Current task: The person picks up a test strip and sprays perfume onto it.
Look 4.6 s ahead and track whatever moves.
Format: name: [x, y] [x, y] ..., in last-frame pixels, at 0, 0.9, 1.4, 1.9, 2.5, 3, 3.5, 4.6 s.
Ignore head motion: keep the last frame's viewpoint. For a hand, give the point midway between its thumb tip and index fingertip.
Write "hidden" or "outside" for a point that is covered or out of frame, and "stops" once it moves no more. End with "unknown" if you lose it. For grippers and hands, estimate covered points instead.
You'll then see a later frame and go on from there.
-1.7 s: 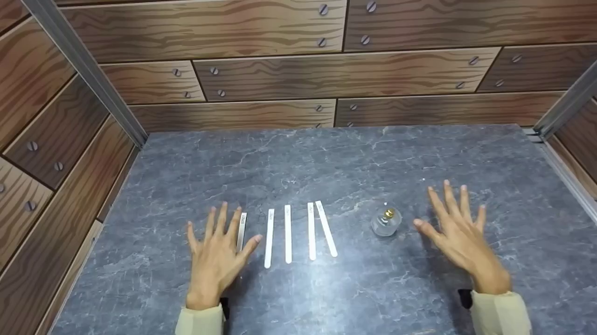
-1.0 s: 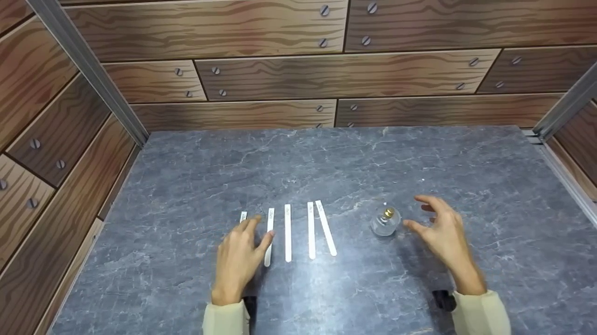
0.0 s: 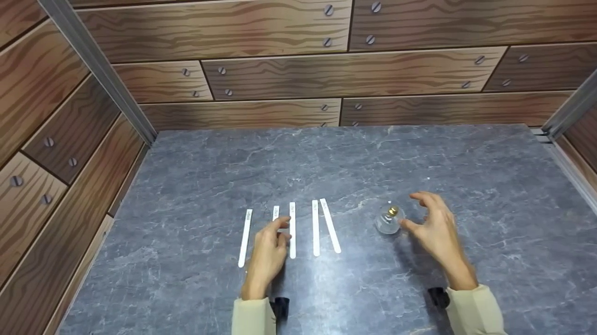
white paper test strip: [330, 225] [330, 225] [330, 225] [330, 225] [330, 224] [333, 221] [345, 225] [357, 226]
left hand: [296, 229] [326, 229] [335, 230] [334, 232] [339, 234] [340, 237] [340, 241] [348, 249]

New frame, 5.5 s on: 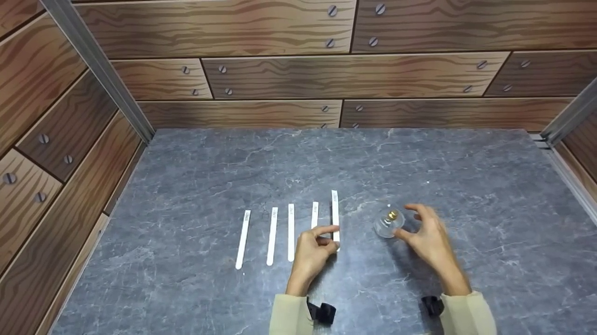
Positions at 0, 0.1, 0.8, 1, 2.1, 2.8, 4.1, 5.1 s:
glass perfume bottle with gold nozzle: [389, 222] [389, 222] [390, 222] [390, 222] [397, 217] [404, 217] [391, 218] [386, 216]
white paper test strip: [336, 220] [336, 220] [332, 224] [333, 225] [339, 225] [341, 225] [356, 226] [357, 225]
left hand: [346, 239] [346, 239] [342, 242] [341, 243] [348, 243] [350, 244] [363, 250] [363, 249]
right hand: [405, 222] [404, 222] [397, 221] [395, 221] [402, 211] [406, 205] [388, 213] [384, 213]

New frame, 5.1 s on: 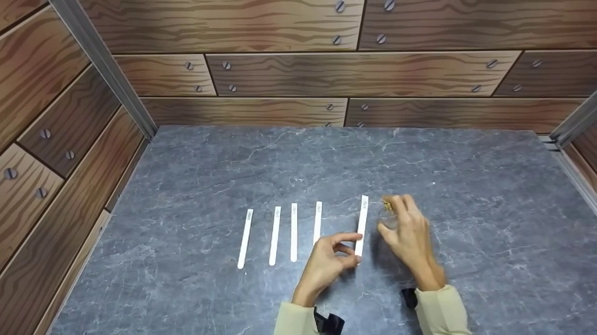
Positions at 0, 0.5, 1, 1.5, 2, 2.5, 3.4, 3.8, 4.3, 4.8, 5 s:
glass perfume bottle with gold nozzle: [391, 217] [392, 216] [392, 215] [392, 216] [396, 216] [399, 216] [400, 215] [401, 215] [409, 215] stops
white paper test strip: [362, 226] [361, 226] [360, 226] [362, 226] [360, 225] [357, 227] [351, 222] [352, 207] stops
left hand: [367, 251] [367, 250] [366, 249] [367, 249] [368, 249] [366, 248] [360, 247] [361, 232] [340, 232] [324, 238] [323, 241]
right hand: [389, 214] [390, 210] [389, 210] [392, 211] [396, 210] [397, 209] [398, 208] [400, 207] [406, 207] stops

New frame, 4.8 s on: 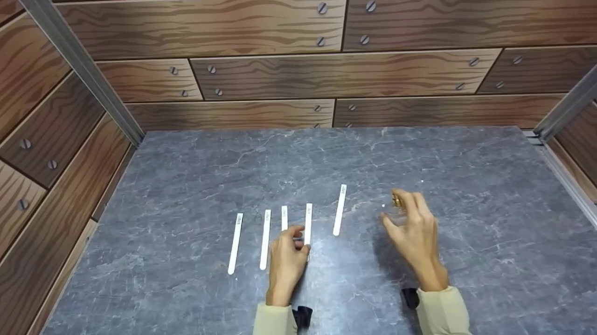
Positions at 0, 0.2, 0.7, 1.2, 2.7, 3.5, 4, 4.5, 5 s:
glass perfume bottle with gold nozzle: [396, 214] [396, 214] [396, 214] [394, 214] [393, 215] [393, 215] [392, 216] [383, 212] [381, 214]
white paper test strip: [308, 231] [308, 231] [308, 231] [306, 230] [313, 226] [325, 221] [329, 220] [332, 222] [344, 223]
left hand: [315, 240] [314, 243] [316, 244] [313, 247] [317, 253] [333, 243] [338, 243] [343, 246] [353, 248]
right hand: [393, 206] [393, 207] [392, 207] [391, 207] [390, 208] [390, 208] [389, 208] [381, 206] [377, 209]

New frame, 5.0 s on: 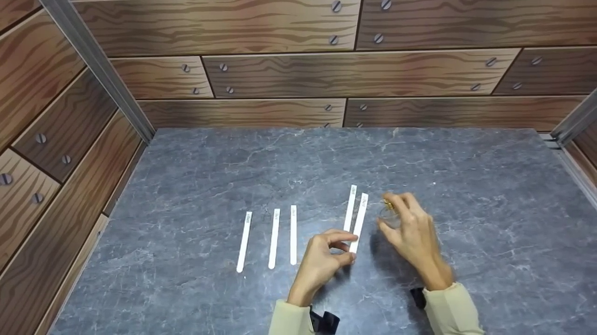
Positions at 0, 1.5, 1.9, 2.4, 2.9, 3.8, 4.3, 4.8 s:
glass perfume bottle with gold nozzle: [392, 216] [387, 214] [390, 213] [389, 213] [389, 213] [389, 213] [392, 214] [409, 219]
white paper test strip: [359, 224] [361, 223] [362, 223] [364, 223] [364, 223] [360, 222] [356, 222] [340, 217]
left hand: [363, 250] [365, 249] [365, 249] [367, 251] [367, 251] [364, 249] [361, 248] [350, 239]
right hand: [388, 211] [386, 209] [387, 206] [388, 207] [388, 207] [389, 207] [391, 208] [405, 211]

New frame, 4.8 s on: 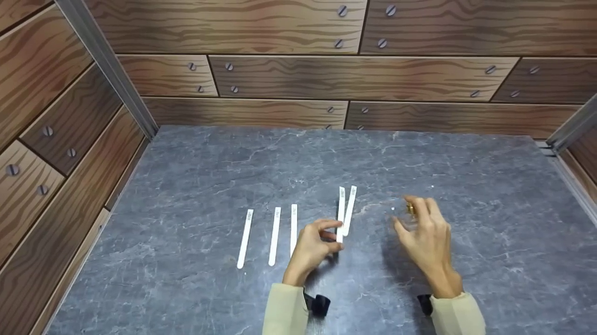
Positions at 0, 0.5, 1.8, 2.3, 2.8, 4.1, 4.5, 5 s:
white paper test strip: [340, 217] [337, 212] [352, 206] stops
left hand: [350, 239] [348, 230] [353, 221] [334, 219] [316, 224] [295, 235] [296, 238] [300, 242]

